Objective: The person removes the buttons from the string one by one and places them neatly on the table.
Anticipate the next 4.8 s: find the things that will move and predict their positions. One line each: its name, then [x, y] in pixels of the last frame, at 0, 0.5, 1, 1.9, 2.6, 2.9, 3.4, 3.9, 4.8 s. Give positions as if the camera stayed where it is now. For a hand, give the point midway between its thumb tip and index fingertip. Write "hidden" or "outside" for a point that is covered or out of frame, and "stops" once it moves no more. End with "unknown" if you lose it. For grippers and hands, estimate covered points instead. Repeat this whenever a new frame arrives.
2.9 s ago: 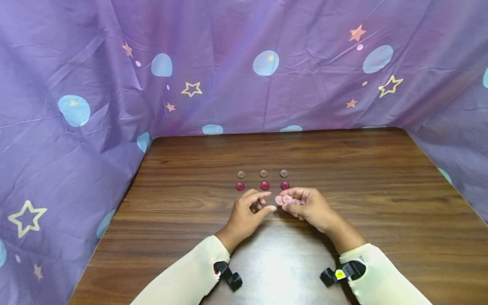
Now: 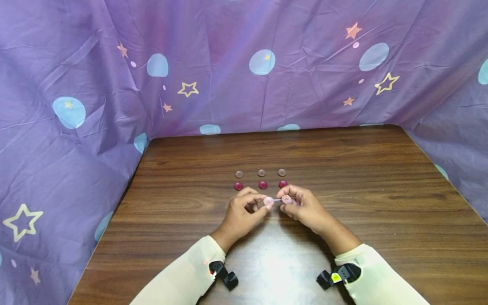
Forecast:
light pink button: [268, 202] [269, 201] [269, 202] [268, 202] [267, 202] [261, 200] [254, 200] [246, 198] [239, 198]
light pink button: [287, 199] [292, 199] [293, 199] hidden hidden hidden hidden hidden [292, 190]
thin purple string: [281, 200] [284, 201] [285, 200] [289, 194] [294, 189] stops
left hand: [275, 202] [276, 202] [275, 202] [275, 202] [274, 202] [268, 201] [260, 200] [253, 198] [247, 198]
right hand: [285, 203] [282, 202] [285, 201] [290, 196] [297, 191] [297, 190] [298, 190] [297, 190] [289, 188]

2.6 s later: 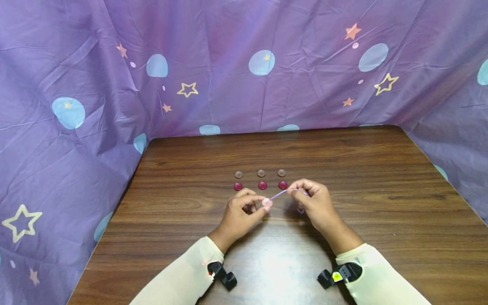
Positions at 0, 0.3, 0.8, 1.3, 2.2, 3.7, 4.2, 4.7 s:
light pink button: [267, 202] [260, 201] [253, 200] [245, 198] [239, 199] stops
light pink button: hidden hidden hidden hidden [291, 190] [287, 193] [285, 193] [281, 193]
left hand: [273, 202] [268, 202] [260, 201] [253, 198] [247, 199] stops
right hand: [297, 191] [297, 191] [297, 191] [297, 191] [288, 188] stops

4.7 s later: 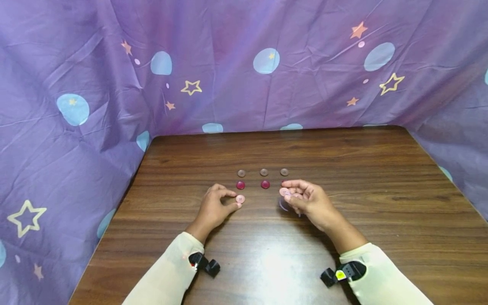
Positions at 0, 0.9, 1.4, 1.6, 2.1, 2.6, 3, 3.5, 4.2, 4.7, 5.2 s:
light pink button: [284, 192] [283, 192] [282, 193] [282, 193] [282, 193] [281, 195] [279, 196] [277, 196] [277, 196] [277, 196] [273, 196]
left hand: [246, 199] [247, 191] [261, 193] [265, 193] [279, 195] [284, 194] [284, 196] [284, 196] stops

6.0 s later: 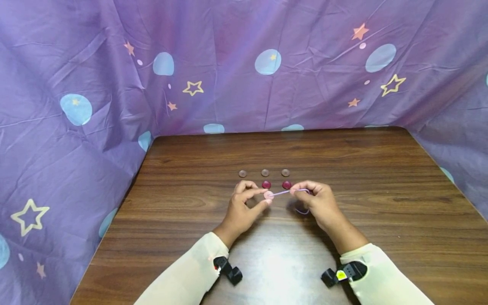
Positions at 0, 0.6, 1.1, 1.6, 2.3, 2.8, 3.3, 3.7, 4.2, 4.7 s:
thin purple string: [299, 191] [304, 185] [313, 183] [311, 184] stops
right hand: [297, 191] [304, 186] stops

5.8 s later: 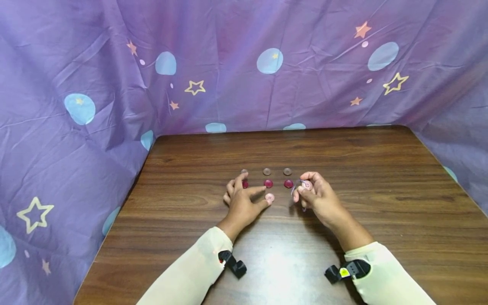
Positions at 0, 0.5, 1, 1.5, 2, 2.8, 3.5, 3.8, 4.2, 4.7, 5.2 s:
light pink button: [307, 185] [304, 184] [300, 185] [296, 185] [290, 187] [283, 197] [279, 200] stops
thin purple string: [301, 186] [298, 188] [295, 187] [293, 193] [288, 197] [280, 205] [284, 205] [284, 203] [287, 200] [289, 197] [292, 199]
left hand: [275, 193] [274, 188] [273, 188] [279, 190] [281, 191] [285, 198] stops
right hand: [304, 184] [303, 182] [300, 182] [299, 185] [295, 187] [290, 197] stops

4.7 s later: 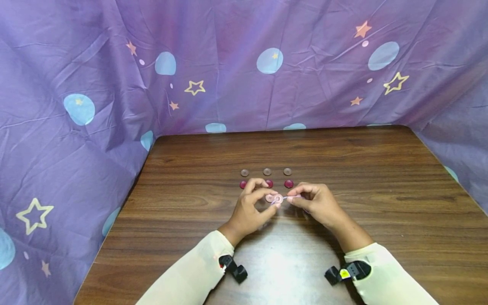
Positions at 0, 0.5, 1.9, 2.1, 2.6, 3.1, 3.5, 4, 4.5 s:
right hand: [293, 197] [291, 199] [293, 201] [293, 201] [292, 203] [292, 206] [291, 207] [290, 203] [291, 203]

